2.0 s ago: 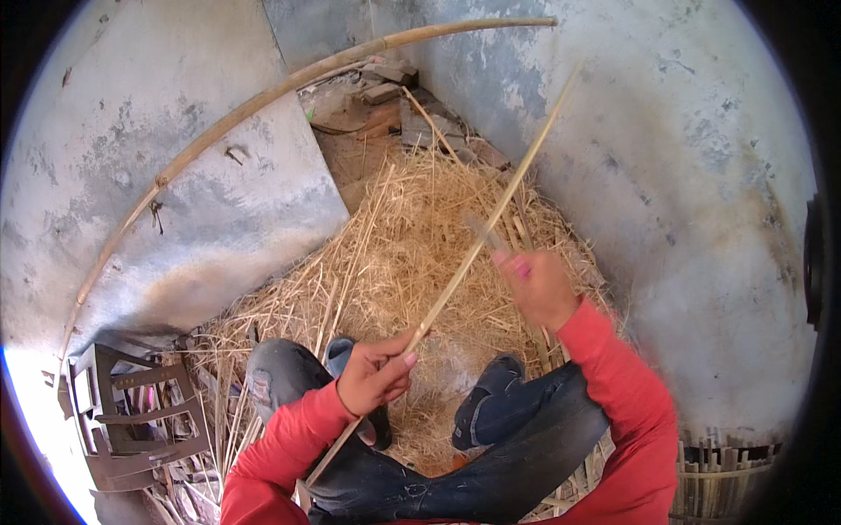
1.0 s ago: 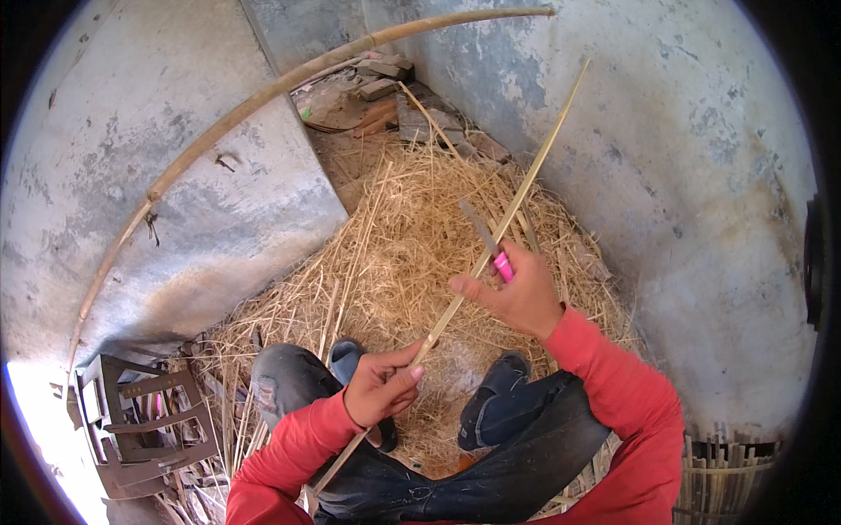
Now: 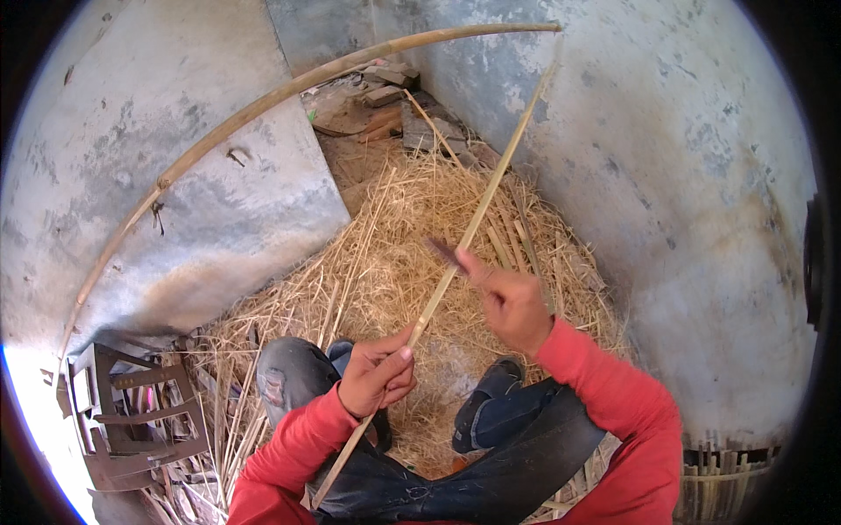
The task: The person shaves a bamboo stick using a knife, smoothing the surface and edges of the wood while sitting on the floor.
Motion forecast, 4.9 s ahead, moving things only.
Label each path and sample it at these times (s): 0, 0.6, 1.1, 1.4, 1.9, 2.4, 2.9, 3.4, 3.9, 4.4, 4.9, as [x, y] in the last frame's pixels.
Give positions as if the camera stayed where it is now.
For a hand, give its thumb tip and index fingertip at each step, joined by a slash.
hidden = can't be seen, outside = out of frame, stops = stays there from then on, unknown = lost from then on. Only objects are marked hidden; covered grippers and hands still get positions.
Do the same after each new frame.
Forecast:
flat bamboo strip: [447, 280] [440, 288] [455, 284] [434, 286] [433, 278] [443, 268] [440, 269] [454, 271] [427, 269] [443, 272] [460, 276]
knife with pink handle: [463, 266] [461, 247] [512, 216] [450, 277] [427, 294] [455, 271] [472, 277] [507, 220] [420, 302] [457, 261] [502, 220]
left hand: [406, 350]/[425, 322] [404, 342]/[430, 326] [398, 347]/[426, 325] [392, 339]/[417, 314] [392, 334]/[416, 309] [392, 334]/[417, 306] [402, 335]/[417, 302] [398, 339]/[426, 312] [383, 324]/[409, 300] unknown
right hand: [479, 282]/[465, 254] [480, 269]/[469, 242] [514, 228]/[508, 198] [464, 299]/[445, 267] [449, 303]/[434, 272] [452, 290]/[440, 260] [452, 287]/[452, 293] [510, 234]/[506, 203] [450, 307]/[428, 276] [465, 290]/[448, 255] [504, 242]/[497, 207]

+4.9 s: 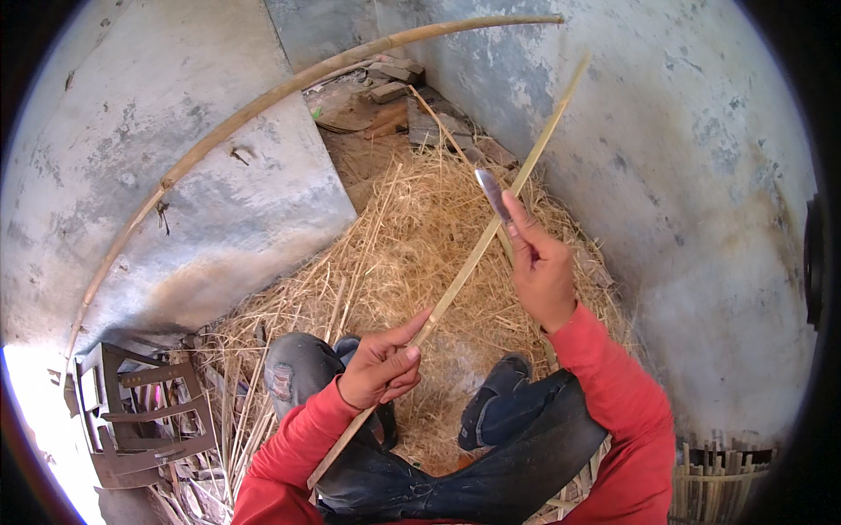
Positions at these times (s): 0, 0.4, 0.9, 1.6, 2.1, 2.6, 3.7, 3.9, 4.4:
flat bamboo strip: [464, 273] [456, 261] [449, 264] [455, 274] [460, 271] [455, 270] [443, 268] [448, 269] [458, 284]
knife with pink handle: [506, 217] [478, 237] [426, 280] [463, 242] [481, 253] [485, 234] [456, 269] [490, 243] [482, 262]
left hand: [416, 351]/[432, 310] [416, 345]/[425, 300] [411, 335]/[424, 299] [413, 335]/[433, 303] [404, 331]/[433, 308] [401, 332]/[431, 308] [402, 329]/[425, 303] [402, 332]/[429, 309] [423, 342]/[442, 314]
right hand: [509, 239]/[501, 203] [483, 273]/[465, 230] [446, 306]/[426, 280] [477, 281]/[455, 241] [452, 281]/[475, 212] [489, 250]/[484, 215] [462, 283]/[450, 246] [487, 255]/[483, 219] [443, 307]/[486, 219]

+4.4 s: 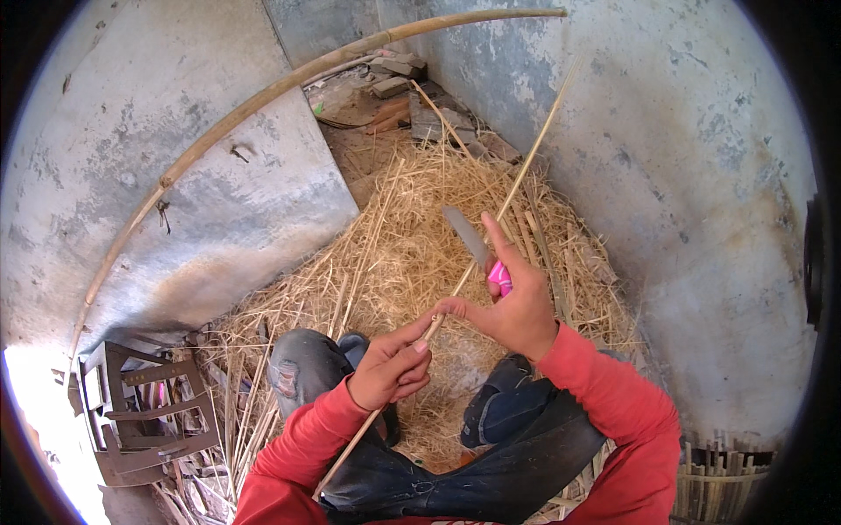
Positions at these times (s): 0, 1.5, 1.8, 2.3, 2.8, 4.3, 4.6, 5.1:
flat bamboo strip: [461, 282] [486, 260] [478, 261] [478, 253] [470, 260] [458, 263] [449, 273] [442, 271]
knife with pink handle: [485, 260] [516, 240] [498, 247] [500, 247] [513, 232] [491, 222] [483, 251] [437, 281]
left hand: [425, 342]/[445, 312] [425, 350]/[455, 324] [448, 320]/[459, 331] [438, 324]/[445, 314] [431, 341]/[440, 302] [419, 341]/[437, 298] [415, 343]/[433, 302] [411, 333]/[429, 295]
right hand: [445, 306]/[489, 216] [479, 260]/[506, 209] [462, 281]/[485, 224] [464, 281]/[491, 217] [517, 244]/[513, 208] [504, 245]/[500, 199] [492, 266]/[483, 225] [463, 292]/[445, 255]

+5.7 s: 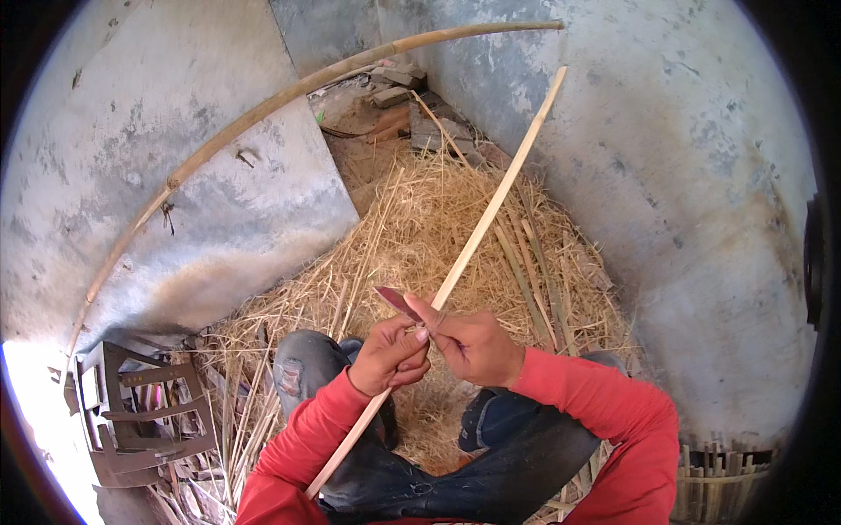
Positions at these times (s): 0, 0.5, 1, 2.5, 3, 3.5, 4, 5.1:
flat bamboo strip: [451, 278] [483, 262] [498, 242] [473, 242] [304, 304] [411, 327] [430, 283] [428, 292]
knife with pink handle: [420, 322] [499, 256] [520, 242] [524, 247] [475, 281] [521, 276] [561, 230] [522, 204]
left hand: [423, 332]/[440, 300] [433, 323]/[440, 324] [450, 344]/[462, 322] [448, 326]/[451, 316] [383, 299]/[403, 305] [414, 323]/[412, 302] [403, 318]/[415, 329] [401, 317]/[411, 334]
right hand: [444, 321]/[427, 285] [471, 278]/[499, 212] [490, 258]/[529, 192] [489, 263]/[522, 198] [457, 313]/[470, 291] [505, 316]/[512, 280] [531, 236]/[537, 222] [523, 209]/[533, 233]

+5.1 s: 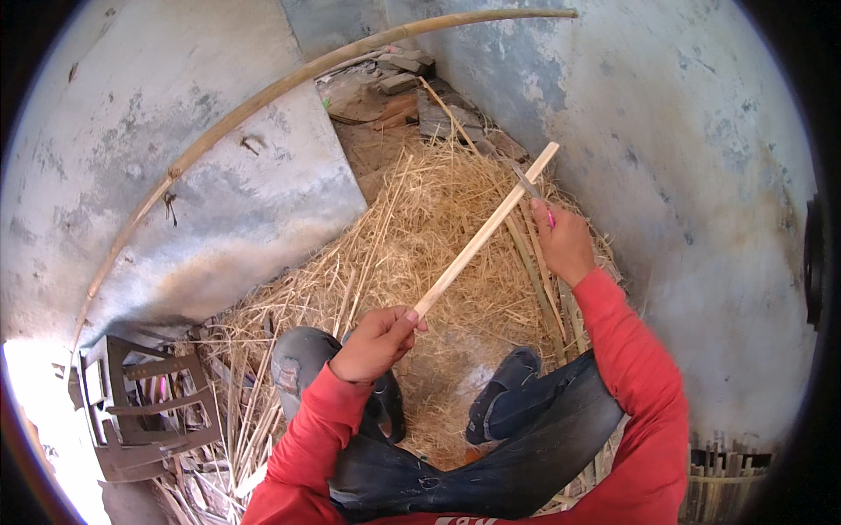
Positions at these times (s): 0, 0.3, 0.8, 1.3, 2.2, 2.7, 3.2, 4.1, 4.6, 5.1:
flat bamboo strip: [440, 286] [431, 286] [416, 289] [419, 332] [434, 315] [437, 293] [458, 305] [450, 292] [418, 295] [414, 310]
knife with pink handle: [536, 197] [459, 266] [470, 250] [539, 205] [510, 192] [517, 186] [568, 150] [552, 161] [426, 274] [431, 260]
left hand: [412, 312]/[422, 329] [409, 310]/[419, 327] [388, 322]/[399, 341] [379, 374]/[389, 391] [421, 352]/[436, 362] [427, 326]/[447, 304] [429, 350]/[456, 336] [419, 344]/[437, 310] [393, 322]/[422, 296] [403, 332]/[423, 300]
right hand: [537, 201]/[546, 226] [463, 275]/[479, 275] [470, 259]/[493, 265] [533, 215]/[555, 225] [479, 220]/[476, 223] [521, 201]/[509, 197] [572, 161]/[572, 129] [551, 173]/[552, 140] [449, 292]/[429, 269] [449, 279]/[424, 248]

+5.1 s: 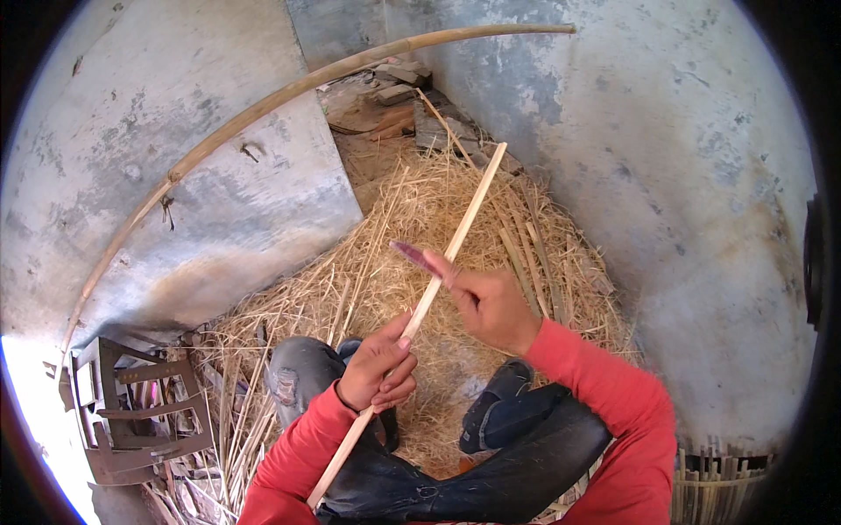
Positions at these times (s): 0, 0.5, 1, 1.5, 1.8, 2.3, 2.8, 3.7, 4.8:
flat bamboo strip: [417, 319] [433, 311] [425, 312] [429, 296] [444, 309] [428, 302] [433, 293] [424, 347] [406, 352]
knife with pink handle: [435, 270] [480, 214] [449, 250] [506, 270] [479, 296] [497, 312] [566, 236] [490, 278] [447, 322]
left hand: [406, 341]/[426, 309] [421, 350]/[435, 312] [416, 343]/[427, 305] [410, 341]/[424, 307] [433, 342]/[442, 315] [411, 331]/[431, 310] [402, 329]/[436, 319] [435, 336]/[444, 312] [428, 318]/[437, 300]
right hand: [452, 289]/[429, 258] [492, 235]/[480, 215] [465, 273]/[452, 241] [473, 278]/[503, 297] [443, 323]/[479, 328] [513, 329]/[519, 321] [543, 235]/[551, 230] [468, 295]/[492, 286] [442, 337]/[465, 347]

